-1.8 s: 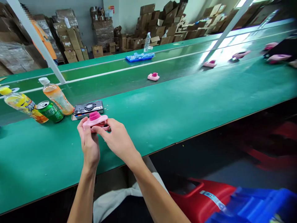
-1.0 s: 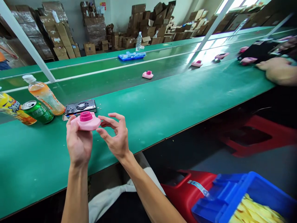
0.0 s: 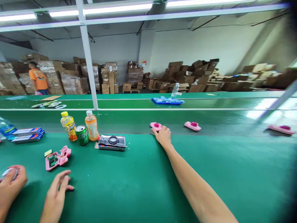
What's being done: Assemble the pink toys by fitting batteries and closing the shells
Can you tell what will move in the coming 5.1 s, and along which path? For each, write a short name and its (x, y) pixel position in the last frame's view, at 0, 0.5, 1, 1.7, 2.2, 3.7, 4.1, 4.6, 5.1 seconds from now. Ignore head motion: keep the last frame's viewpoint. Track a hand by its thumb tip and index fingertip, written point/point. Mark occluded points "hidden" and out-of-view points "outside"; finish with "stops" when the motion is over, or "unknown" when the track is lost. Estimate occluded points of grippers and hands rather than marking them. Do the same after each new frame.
pink toy camera: (156, 126) (162, 138) stops
pink toy camera: (58, 159) (67, 158) (104, 186) (108, 202) (115, 193) (113, 193) (113, 189) (108, 188) (110, 188)
small silver battery with yellow tape: (48, 153) (52, 156) (82, 185) (95, 190) (96, 193) (107, 193) (110, 200) (106, 195) (109, 197)
left hand: (64, 173)/(69, 170) (73, 157)/(71, 150) (112, 182)/(103, 176) (102, 192)/(102, 180) (103, 189)/(104, 178) (102, 196)/(110, 187) (107, 204)/(108, 191) (103, 199)/(109, 185) (105, 193)/(108, 196)
right hand: (155, 129)/(162, 127) (152, 154)/(156, 148) (106, 200)/(109, 179) (107, 182)/(102, 178) (103, 182)/(101, 186) unknown

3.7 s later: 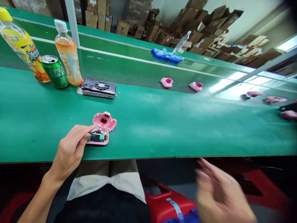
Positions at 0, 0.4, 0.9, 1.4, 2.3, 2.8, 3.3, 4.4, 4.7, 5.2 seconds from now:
pink toy camera: (101, 130) (101, 127) (95, 125) (97, 126) (102, 125) (100, 130) (102, 141) (106, 136) (105, 125) (113, 119)
small silver battery with yellow tape: (93, 131) (97, 136) (92, 133) (96, 135) (99, 132) (100, 139) (101, 145) hidden hidden hidden
left hand: (88, 134)/(96, 126) (93, 140)/(95, 130) (89, 137)/(96, 125) (91, 132)/(95, 134) (94, 145)/(99, 135) (94, 147)/(98, 141) (96, 147)/(96, 143) (80, 106)/(95, 103) (77, 100)/(93, 98) (80, 101)/(94, 96)

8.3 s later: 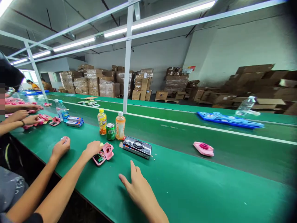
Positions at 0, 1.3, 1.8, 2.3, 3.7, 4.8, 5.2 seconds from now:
pink toy camera: (103, 154) (144, 212) (145, 192) hidden (145, 198) (144, 200) (143, 204)
small silver battery with yellow tape: (101, 145) (132, 184) (127, 176) hidden (147, 212) (146, 213) (145, 215)
left hand: (80, 131)/(79, 127) (138, 181)/(139, 181) (130, 175)/(130, 173) unknown
right hand: (122, 173)/(127, 163) (135, 179)/(133, 182) outside unknown

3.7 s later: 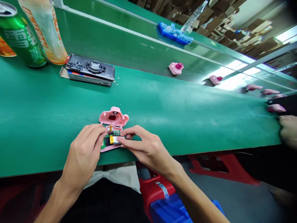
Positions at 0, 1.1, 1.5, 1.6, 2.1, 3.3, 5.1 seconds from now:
pink toy camera: (113, 129) (112, 129) (111, 135) (114, 137) (114, 134) (122, 117) (152, 58)
left hand: (103, 134)/(108, 132) (106, 149)/(108, 141) (107, 151)/(108, 142) (107, 154)/(108, 145) (91, 134)/(97, 103) (106, 109)/(107, 95) unknown
right hand: (124, 142)/(115, 141) (129, 143)/(125, 139) (96, 122)/(117, 118) (105, 127)/(117, 122) (128, 137)/(109, 132) (130, 135)/(124, 127) (152, 56)/(155, 56)

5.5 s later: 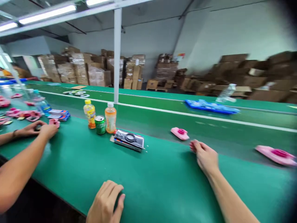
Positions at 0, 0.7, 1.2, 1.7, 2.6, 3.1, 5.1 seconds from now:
pink toy camera: (54, 124) (54, 124) (54, 124) (54, 124) (103, 166) (116, 198) (117, 196)
small silver battery with yellow tape: hidden hidden hidden hidden (92, 154) (105, 173) (108, 186)
right hand: (192, 134)/(189, 141) (188, 147)/(186, 152) (234, 156)/(196, 162) (215, 147)/(193, 159) (183, 147)/(181, 157) (120, 180)/(121, 169) unknown

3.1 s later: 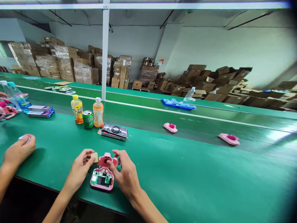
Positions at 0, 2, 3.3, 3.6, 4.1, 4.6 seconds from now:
pink toy camera: (104, 173) (105, 175) (101, 166) (103, 166) (106, 167) (107, 167)
small silver battery with yellow tape: (94, 157) (97, 166) (103, 183) (105, 181) (105, 179) (106, 181)
left hand: (96, 154)/(94, 153) (99, 170)/(96, 153) (100, 173)/(104, 173) (100, 174)/(104, 173) stops
right hand: (107, 159)/(108, 151) outside (108, 187)/(103, 183) (110, 187)/(106, 182) (110, 183)/(105, 180) (110, 186)/(106, 181)

